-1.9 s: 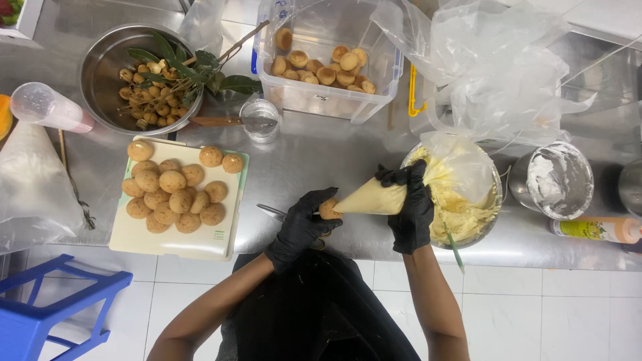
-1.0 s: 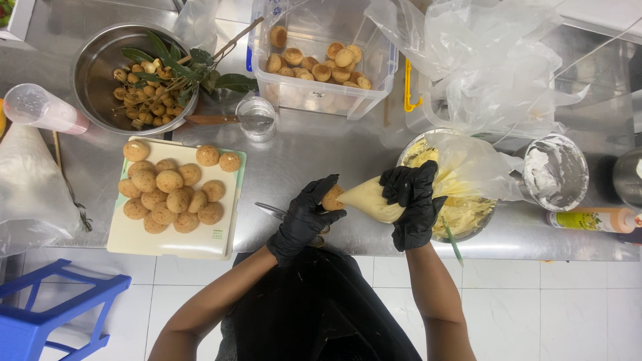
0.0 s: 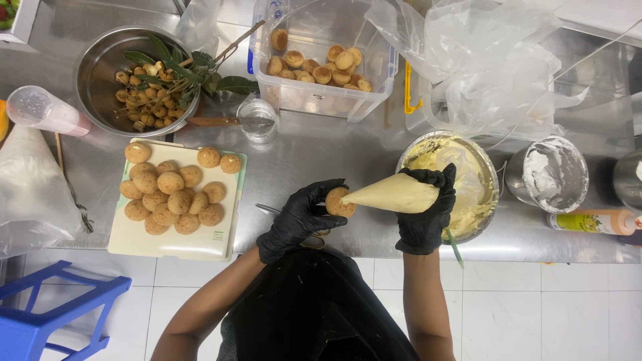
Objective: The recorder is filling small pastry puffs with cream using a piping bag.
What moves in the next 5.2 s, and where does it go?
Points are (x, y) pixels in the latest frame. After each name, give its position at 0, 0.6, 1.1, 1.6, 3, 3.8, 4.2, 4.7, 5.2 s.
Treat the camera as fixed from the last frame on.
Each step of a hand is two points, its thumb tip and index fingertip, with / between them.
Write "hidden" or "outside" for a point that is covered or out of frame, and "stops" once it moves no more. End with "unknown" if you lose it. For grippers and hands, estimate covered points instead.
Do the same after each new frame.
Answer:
piping bag of yellow cream: (401, 194) (428, 198) (441, 236) (471, 249) (452, 233) (450, 231) (459, 230) (427, 219) (391, 220)
round golden pastry puff: (339, 202) (345, 200) (333, 190) (217, 172) (178, 159) stops
round golden pastry puff: hidden hidden hidden hidden hidden hidden (147, 160) (262, 201) (316, 213)
left hand: (343, 224)/(343, 183) (343, 213)/(351, 186) (328, 204)/(339, 174) (230, 184)/(211, 158) (169, 171)/(156, 163) (162, 165)/(147, 159) (136, 159)/(145, 162) (243, 170)/(277, 183) (296, 179)/(328, 203)
right hand: (460, 183)/(439, 183) (470, 176)/(451, 183) (487, 249)/(455, 242) (519, 272)/(515, 256) (506, 234)/(490, 240) (488, 232)/(477, 229) (507, 222)/(495, 219) (478, 205)/(457, 198) (480, 206)/(434, 232)

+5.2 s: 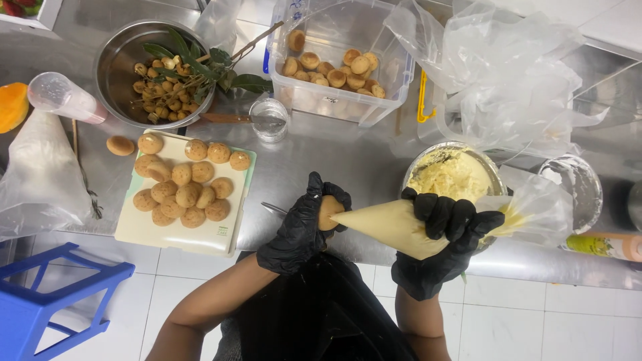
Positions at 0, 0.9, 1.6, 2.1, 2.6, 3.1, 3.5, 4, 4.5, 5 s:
piping bag of yellow cream: (406, 226) (401, 237) (398, 243) (395, 240) (386, 183) (378, 182) (381, 187) stops
round golden pastry puff: (330, 213) (340, 209) (343, 205) (341, 198) (335, 200) (332, 191) (334, 185) stops
left hand: (312, 177)/(343, 204) (320, 195)/(344, 189) (319, 187)/(348, 184) (316, 182)/(346, 179) (326, 178)/(336, 176) (325, 185)/(331, 178) (315, 172)/(336, 167) stops
right hand: (500, 218)/(450, 241) (509, 254)/(443, 267) (496, 272)/(429, 279) (433, 257)/(414, 271) (442, 149)/(421, 171) (409, 156)/(393, 162) (441, 170)/(408, 193) (459, 181)/(418, 200) (462, 186)/(420, 191) (463, 181)/(423, 191)

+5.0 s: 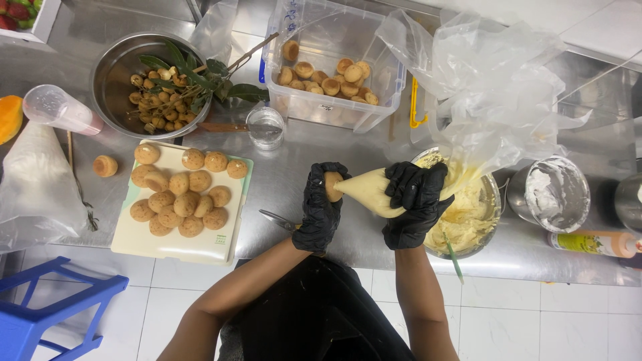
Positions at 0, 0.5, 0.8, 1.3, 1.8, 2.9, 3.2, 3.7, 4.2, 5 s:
piping bag of yellow cream: (381, 191) (403, 186) (416, 186) (421, 198) (427, 220) (442, 217) (457, 224) (422, 228) (402, 241) (399, 241)
round golden pastry puff: (334, 186) (344, 189) (349, 197) (271, 174) (169, 155) (168, 161) stops
round golden pastry puff: (156, 180) (156, 180) (156, 180) (156, 180) hidden (151, 179) (178, 192) (331, 225) (338, 229) (339, 229)
left hand: (315, 175)/(335, 170) (345, 204)/(352, 167) (351, 218)/(355, 167) (289, 189)/(273, 160) (175, 165)/(161, 142) (167, 182)/(144, 176) (167, 189)/(189, 174) (308, 220)/(341, 201) (321, 225)/(345, 203) (323, 221)/(351, 205)
right hand: (455, 182)/(417, 193) (482, 162)/(452, 192) (487, 159)/(466, 191) (474, 176)/(463, 201) (473, 203)/(465, 223) (485, 206)/(469, 198) (505, 212)/(478, 180) (529, 225)/(477, 247) (518, 262)/(444, 265) (511, 251)/(443, 271)

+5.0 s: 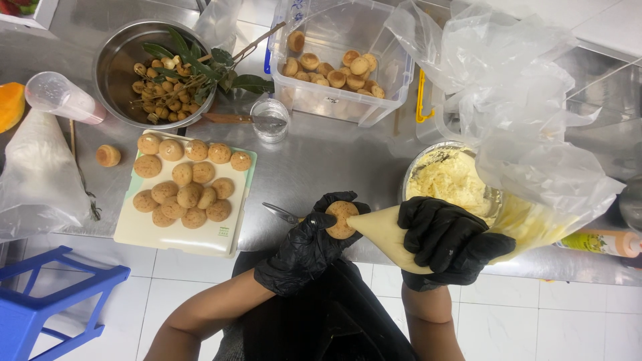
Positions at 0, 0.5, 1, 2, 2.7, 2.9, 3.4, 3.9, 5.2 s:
piping bag of yellow cream: (401, 234) (401, 232) (403, 231) (427, 211) (423, 219) (423, 221) (420, 221) (426, 221) (413, 259)
round golden pastry puff: (341, 220) (342, 219) (343, 219) (352, 220) (147, 167) (121, 181) hidden hidden (142, 181)
round golden pastry puff: (147, 166) (147, 166) (147, 166) (147, 166) (147, 166) (147, 166) (147, 166) (146, 167) (352, 234)
left hand: (325, 213)/(353, 198) (327, 213)/(354, 198) (326, 213)/(355, 197) (349, 246)/(361, 198) (169, 177)/(139, 156) (142, 189)/(114, 171) (164, 177)/(140, 170) (159, 174)/(136, 164) (355, 257)/(364, 205)
right hand: (516, 246)/(446, 265) (513, 240)/(447, 258) (512, 238)/(447, 256) (526, 190)/(479, 221) (467, 193)/(451, 190) (467, 198)/(455, 194) (459, 199)/(447, 192) (460, 212)/(461, 192) (546, 299)/(459, 303)

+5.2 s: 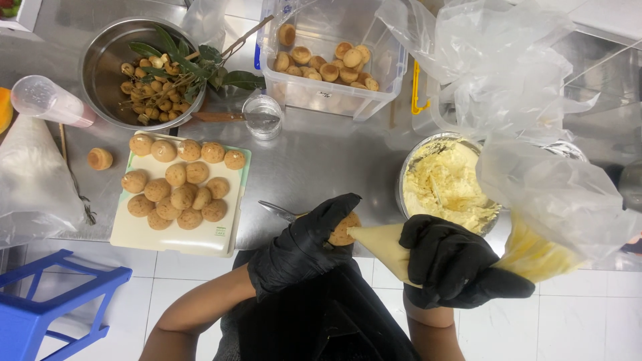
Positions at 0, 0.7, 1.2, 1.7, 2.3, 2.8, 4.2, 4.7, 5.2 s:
piping bag of yellow cream: (406, 251) (392, 244) (402, 218) (385, 212) (387, 208) (401, 201) (425, 215) (373, 224) (379, 221)
round golden pastry puff: (344, 229) (344, 225) (342, 222) (337, 215) (338, 212) (304, 206) (138, 169) stops
round golden pastry puff: (99, 158) (99, 158) (99, 158) (99, 158) (99, 158) (99, 158) (89, 155) (236, 192) (314, 217)
left hand: (350, 252)/(356, 199) (347, 245)/(355, 194) (352, 239)/(351, 191) (347, 228)/(344, 187) (342, 233)/(346, 184) (310, 229)/(315, 190) (112, 159)/(91, 152) (220, 196)/(249, 162) (312, 232)/(318, 193)
right hand: (539, 285)/(453, 292) (401, 242)/(403, 247) (491, 217)/(436, 233) (457, 186)/(418, 196) (458, 180)/(422, 198) (467, 164)/(447, 190) (466, 186)/(457, 186) (418, 184)/(408, 181) (479, 225)/(429, 229)

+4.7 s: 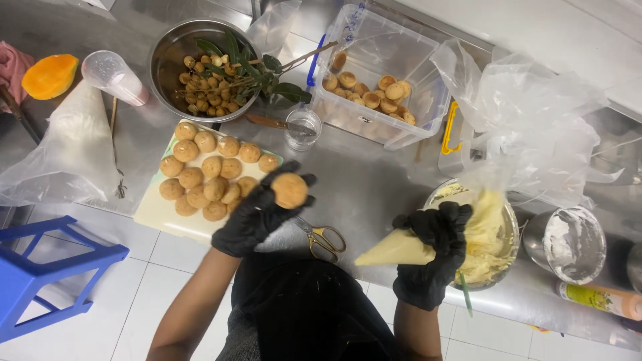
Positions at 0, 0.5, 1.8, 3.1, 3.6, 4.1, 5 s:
piping bag of yellow cream: (405, 248) (423, 245) (416, 207) (414, 213) (416, 221) (409, 219) (496, 243)
round golden pastry puff: (289, 191) (370, 229) (369, 209) (364, 211) (188, 183) (157, 199) hidden
round golden pastry puff: (172, 189) (172, 189) (172, 189) (172, 189) (172, 189) (172, 189) (154, 179)
left hand: (269, 191)/(296, 164) (349, 243)/(358, 207) (363, 228)/(359, 189) (349, 215)/(355, 188) (211, 192)/(184, 169) (172, 205)/(150, 183) (174, 187)/(150, 175)
right hand: (457, 218)/(449, 213) (526, 268)/(470, 262) (475, 192)/(440, 190) (481, 184)/(455, 200) (454, 192)/(445, 202) (448, 192)/(437, 200) (530, 233)/(520, 212)

